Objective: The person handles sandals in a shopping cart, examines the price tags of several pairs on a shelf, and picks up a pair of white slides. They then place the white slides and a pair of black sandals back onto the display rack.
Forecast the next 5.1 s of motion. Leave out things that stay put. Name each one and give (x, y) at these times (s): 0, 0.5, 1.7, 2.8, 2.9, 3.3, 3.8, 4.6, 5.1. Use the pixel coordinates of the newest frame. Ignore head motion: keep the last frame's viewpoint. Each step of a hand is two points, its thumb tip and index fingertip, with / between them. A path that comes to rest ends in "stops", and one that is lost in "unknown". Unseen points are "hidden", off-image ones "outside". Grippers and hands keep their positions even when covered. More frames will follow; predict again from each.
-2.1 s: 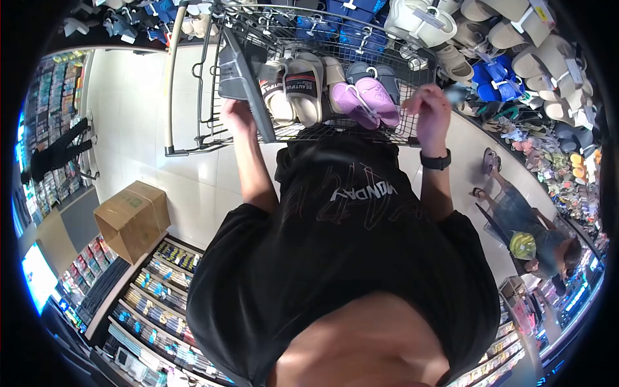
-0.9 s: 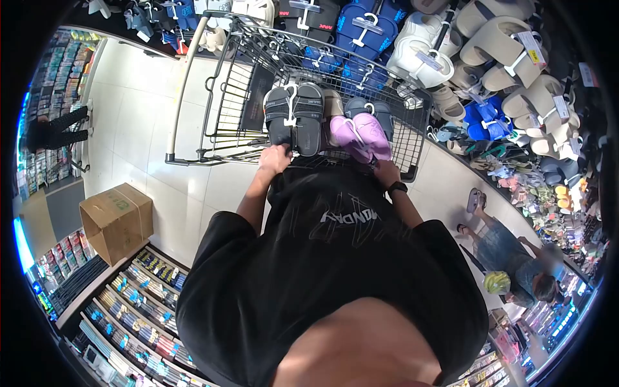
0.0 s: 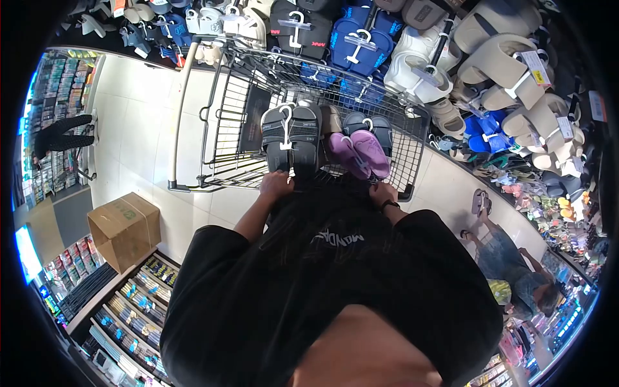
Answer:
metal shopping cart: (305, 122) (310, 130) (317, 165) (319, 196) (317, 196) (316, 203) (317, 201) (326, 210) (347, 221)
left hand: (293, 180)/(285, 179) (292, 184)/(283, 181) (297, 212)/(289, 210) (288, 236)/(280, 232) (286, 238)/(279, 233) (284, 241)/(277, 235) (284, 242)/(278, 236) (294, 249)/(286, 245) (321, 252)/(311, 246)
right hand: (372, 187)/(377, 188) (373, 189)/(377, 190) (375, 216)/(380, 217) (356, 256)/(359, 257) (353, 259)/(356, 260) (351, 262)/(353, 262) (350, 262)/(353, 262) (363, 259)/(367, 259) (385, 257)/(389, 255)

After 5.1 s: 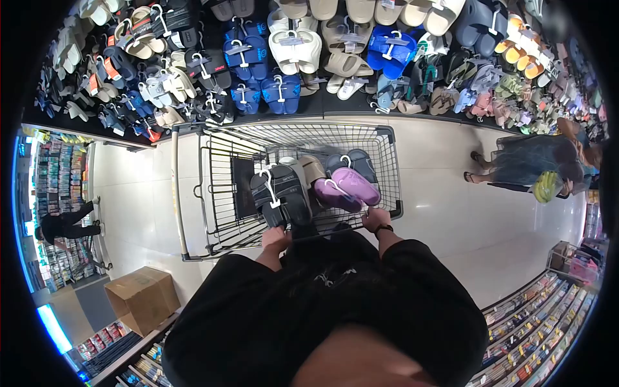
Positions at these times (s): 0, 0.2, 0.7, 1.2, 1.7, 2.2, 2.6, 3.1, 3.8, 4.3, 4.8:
metal shopping cart: (290, 181) (295, 179) (311, 165) (326, 150) (332, 141) (338, 139) (337, 134) (342, 127) (337, 127) stops
blue-gray slides: (481, 26) (481, 26) (481, 26) (481, 26) (481, 26) (481, 26) (481, 26) (481, 26) (469, 18) (466, 17) (459, 44)
left hand: (290, 233)/(281, 233) (292, 230)/(284, 231) (309, 215)/(300, 216) (323, 195)/(314, 196) (336, 180)/(325, 181) (343, 178)/(334, 179) (347, 173)/(338, 173) (409, 157)/(403, 152) (488, 56)/(490, 41) (490, 39)/(490, 27) (483, 59)/(481, 53)
right hand: (365, 216)/(370, 215) (369, 213)/(374, 212) (387, 199)/(391, 198) (400, 185)/(403, 184) (410, 173)/(411, 172) (414, 169)/(415, 170) (411, 162)/(412, 161) (492, 48)/(489, 49) (499, 4)/(493, 2) (493, 0)/outside (490, 34)/(488, 32)

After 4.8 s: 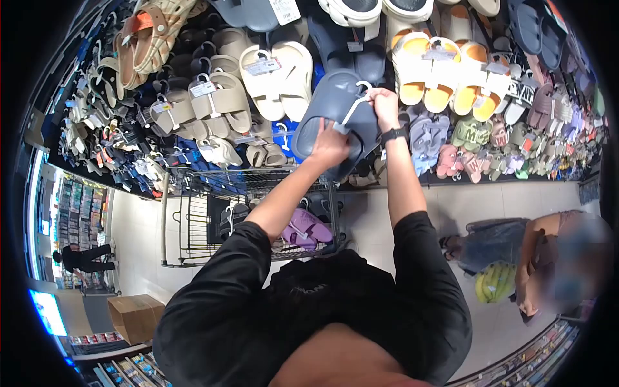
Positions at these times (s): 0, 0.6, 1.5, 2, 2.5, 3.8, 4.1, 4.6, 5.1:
metal shopping cart: (247, 215) (247, 215) (247, 215) (247, 215) (247, 215) (247, 215) (251, 216) (255, 221) (271, 233)
blue-gray slides: (338, 121) (277, 192) (224, 221) (225, 223) (234, 228) (251, 225) (256, 228) (258, 234) (337, 254)
left hand: (346, 142)/(345, 133) (261, 209)/(258, 202) (205, 232)/(203, 224) (204, 234)/(202, 228) (210, 238)/(209, 231) (243, 248)/(238, 232) (245, 257)/(241, 241) (255, 273)/(253, 267) (279, 291)/(274, 286)
right hand: (372, 92)/(366, 91) (285, 223)/(295, 205) (226, 249)/(223, 235) (239, 250)/(242, 233) (218, 252)/(218, 251) (299, 265)/(299, 258) (305, 268)/(305, 263) (321, 277)/(320, 272) (334, 294)/(332, 288)

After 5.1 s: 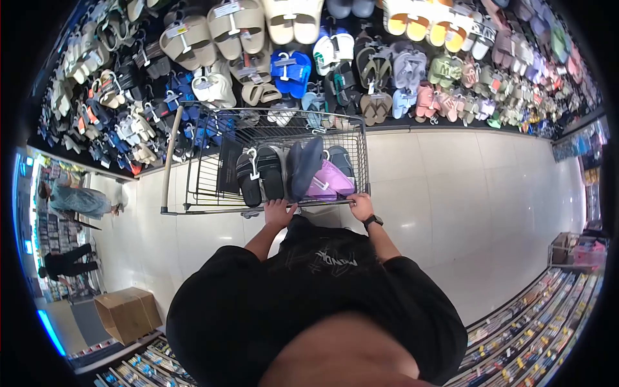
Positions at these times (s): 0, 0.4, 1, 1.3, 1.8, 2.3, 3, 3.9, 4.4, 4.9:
metal shopping cart: (274, 161) (296, 168) (316, 159) (319, 145) (325, 129) (335, 124) (342, 123) stops
left hand: (295, 205)/(287, 205) (314, 221)/(305, 213) (323, 224)/(321, 218) (329, 216)/(326, 214) (343, 203)/(337, 199) (353, 196)/(346, 192) (349, 194)/(344, 192) (353, 186)/(347, 183) stops
right hand: (352, 203)/(348, 198) (369, 214)/(366, 209) (398, 212)/(406, 208) (403, 203)/(410, 202) (412, 181)/(416, 182) (417, 168)/(421, 170) (416, 164)/(420, 166) (415, 157)/(420, 159) stops

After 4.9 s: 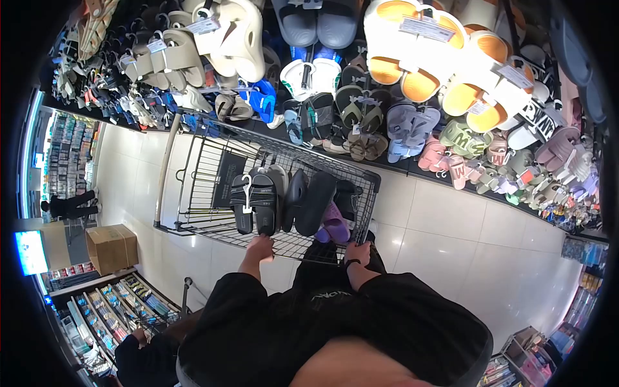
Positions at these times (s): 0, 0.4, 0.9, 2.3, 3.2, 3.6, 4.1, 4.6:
metal shopping cart: (271, 190) (271, 189) (273, 185) (274, 165) (272, 167) stops
white and orange slides: (411, 50) (411, 50) (411, 50) (409, 47) (399, 102) (371, 191) (331, 196) (306, 217)
left hand: (270, 254)/(268, 247) (272, 251)/(270, 245) (270, 254)/(268, 248) (298, 247)/(290, 236) (308, 247)/(302, 238) (341, 245)/(336, 226) (314, 244)/(305, 234) (292, 253)/(283, 241)
right hand: (356, 244)/(363, 246) (358, 242)/(364, 243) (355, 239)/(364, 240) (447, 16)/(444, 11) (431, 85)/(431, 79) (381, 185)/(383, 182) (324, 216)/(319, 205) (296, 231)/(295, 229)

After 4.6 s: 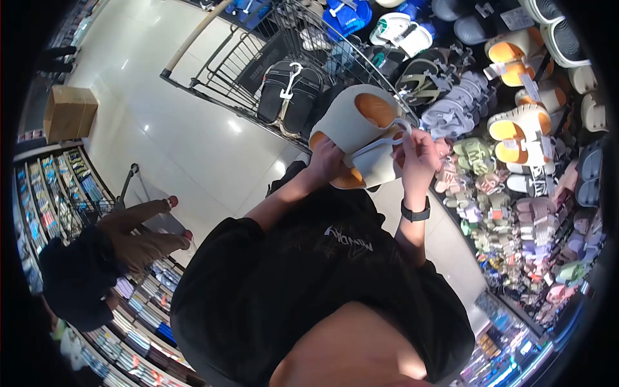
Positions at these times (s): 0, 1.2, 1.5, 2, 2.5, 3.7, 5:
metal shopping cart: (285, 77) (285, 77) (285, 77) (285, 77) (285, 77) (285, 77) (303, 93)
white and orange slides: (359, 134) (385, 203) (387, 228) (389, 210) (368, 172) (368, 133) (361, 164)
left hand: (354, 159)/(357, 142) (390, 242)/(403, 240) (395, 269)/(407, 255) (389, 239)/(399, 235) (374, 176)/(389, 180) (373, 135)/(362, 130) (309, 161)/(304, 155)
right hand: (406, 136)/(405, 134) (392, 267)/(407, 263) (401, 277)/(416, 272) (385, 268)/(396, 262) (372, 221)/(379, 212) (365, 194)/(366, 186) (366, 195)/(367, 195)

